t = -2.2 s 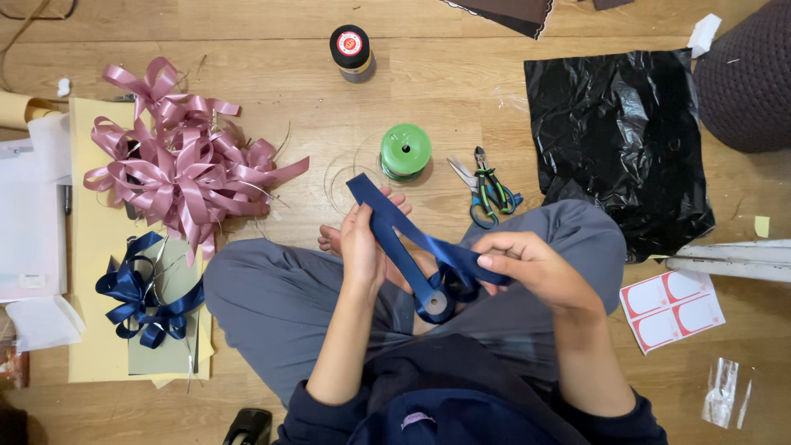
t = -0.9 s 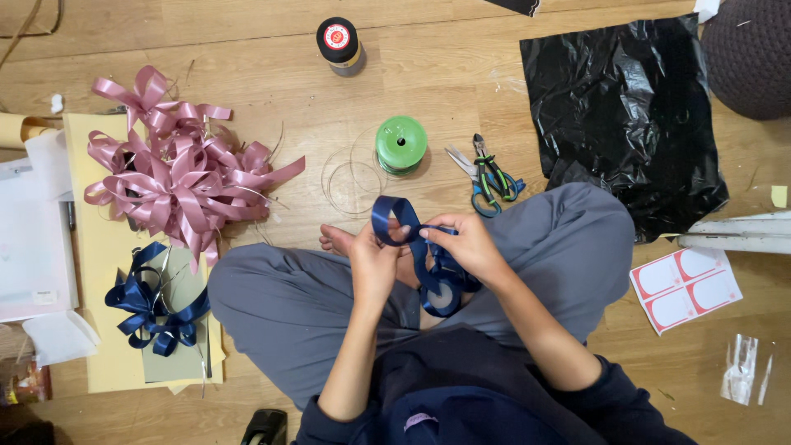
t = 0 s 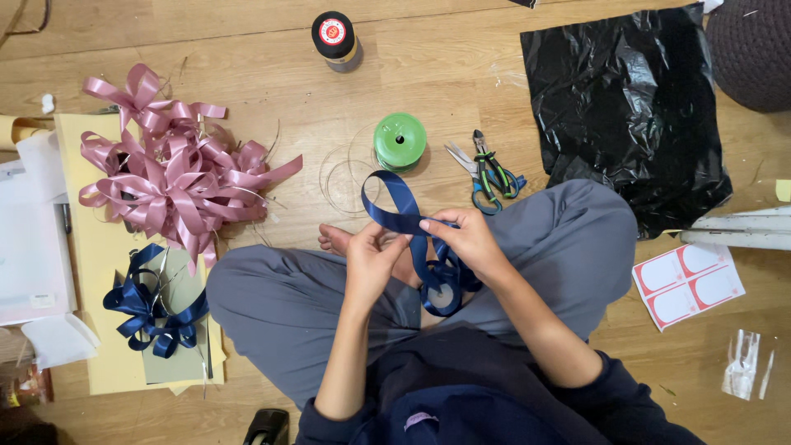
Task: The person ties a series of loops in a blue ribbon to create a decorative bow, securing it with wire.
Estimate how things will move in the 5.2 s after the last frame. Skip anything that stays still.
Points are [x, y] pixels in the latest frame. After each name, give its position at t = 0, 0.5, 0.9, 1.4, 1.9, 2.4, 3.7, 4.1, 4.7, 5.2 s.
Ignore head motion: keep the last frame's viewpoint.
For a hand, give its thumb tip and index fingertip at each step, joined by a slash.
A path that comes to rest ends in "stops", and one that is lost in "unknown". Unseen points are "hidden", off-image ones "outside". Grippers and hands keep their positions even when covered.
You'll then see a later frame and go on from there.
navy blue satin ribbon: [408, 222] [412, 224] [413, 226] [375, 225] [354, 240] [435, 282] [436, 250] [429, 245] [433, 242] [429, 236]
left hand: [413, 238]/[409, 221] [418, 239]/[408, 224] [424, 234]/[420, 223] [370, 229]/[368, 225] [330, 238]/[325, 223] [429, 281]/[419, 273] [430, 252]/[413, 257] [414, 248]/[403, 256] [424, 243]/[410, 243] [426, 238]/[414, 246]
right hand: [418, 224]/[418, 228] [426, 224]/[424, 225] [421, 230]/[424, 235] [466, 245]/[472, 244] [604, 250]/[606, 215] [447, 247]/[448, 258] [448, 253]/[447, 256] [449, 275]/[443, 253] [441, 252]/[453, 243] [438, 242]/[450, 242]

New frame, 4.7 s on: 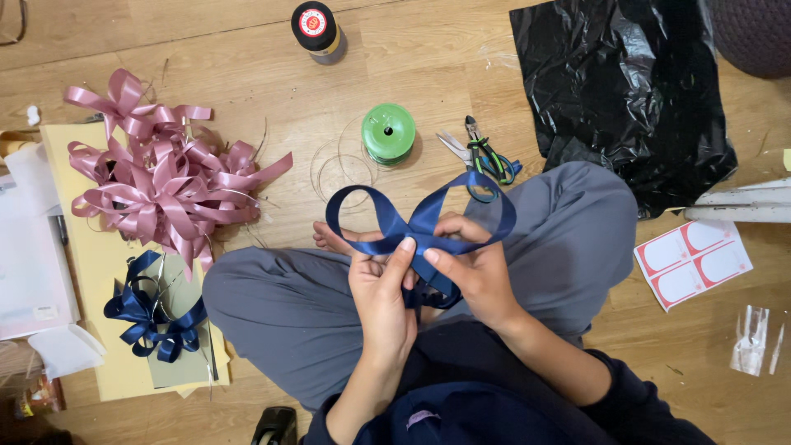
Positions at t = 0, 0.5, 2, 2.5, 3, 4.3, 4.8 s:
navy blue satin ribbon: [418, 239] [413, 233] [425, 230] [476, 361] [259, 250] [374, 247] [343, 247]
left hand: [408, 240]/[395, 240] [410, 235]/[398, 244] [419, 233]/[420, 237] [469, 365]/[451, 356] [245, 267]/[246, 248] [328, 249]/[355, 243] [315, 251]/[326, 239]
right hand: [425, 249]/[438, 239] [423, 239]/[435, 238] [433, 241]/[441, 249] [456, 196]/[389, 201] unknown

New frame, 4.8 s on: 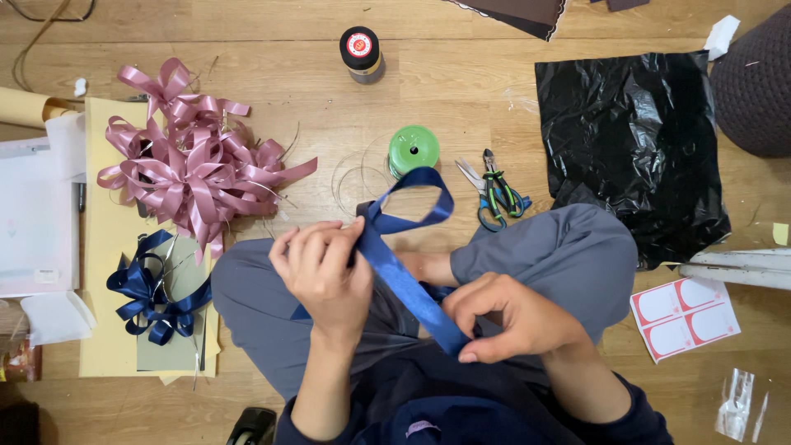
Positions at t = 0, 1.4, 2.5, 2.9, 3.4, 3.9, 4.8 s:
navy blue satin ribbon: [381, 235] [409, 251] [415, 246] [416, 246] [416, 243] [412, 254] [254, 288]
left hand: [349, 238]/[363, 227] [403, 251]/[394, 258] [408, 258]/[402, 245] [410, 257]/[406, 244] [426, 257]/[414, 234] [415, 261]/[404, 257] [260, 287]/[237, 251]
right hand: [455, 355]/[477, 345] [419, 258]/[421, 245] [424, 253]/[428, 252] [429, 250]/[431, 249] [426, 245]/[431, 247] [482, 298]/[518, 291] [747, 371]/[751, 354]

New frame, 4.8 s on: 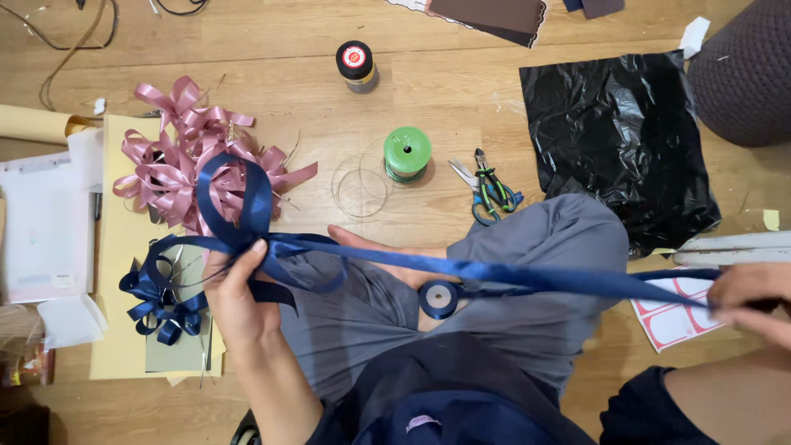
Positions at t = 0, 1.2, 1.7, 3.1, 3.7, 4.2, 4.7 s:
navy blue satin ribbon: [260, 241] [321, 220] [351, 245] [413, 239] [425, 240] [429, 240] [420, 232]
left hand: [265, 243]/[245, 213] [324, 223]/[323, 209] [348, 243]/[346, 221] [418, 244]/[415, 227] [429, 247]/[423, 235] [434, 246]/[429, 226] [424, 237]/[403, 205]
right hand: [723, 310]/[726, 295] [465, 210]/[450, 192] [413, 258]/[397, 235] [427, 241]/[423, 241] [468, 222]/[451, 229] [457, 217]/[465, 207] [465, 215]/[471, 213]

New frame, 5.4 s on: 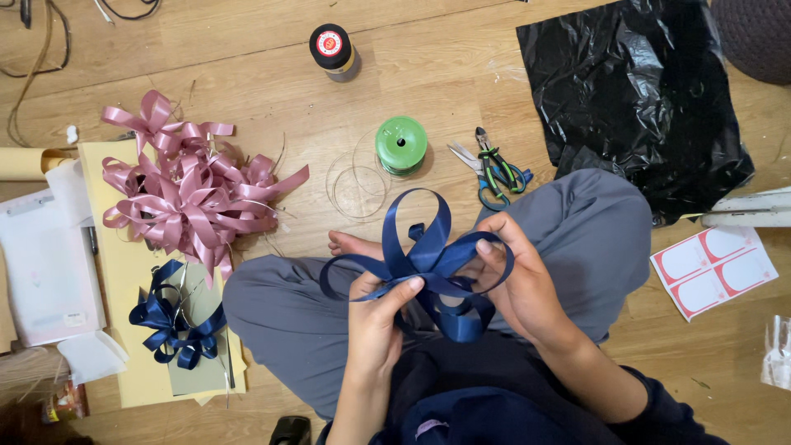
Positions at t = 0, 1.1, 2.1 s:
left hand: [423, 280]/[415, 262] [430, 274]/[426, 271] [438, 271]/[433, 262]
right hand: [477, 244]/[482, 243] [455, 264]/[460, 262] [441, 257]/[442, 239]

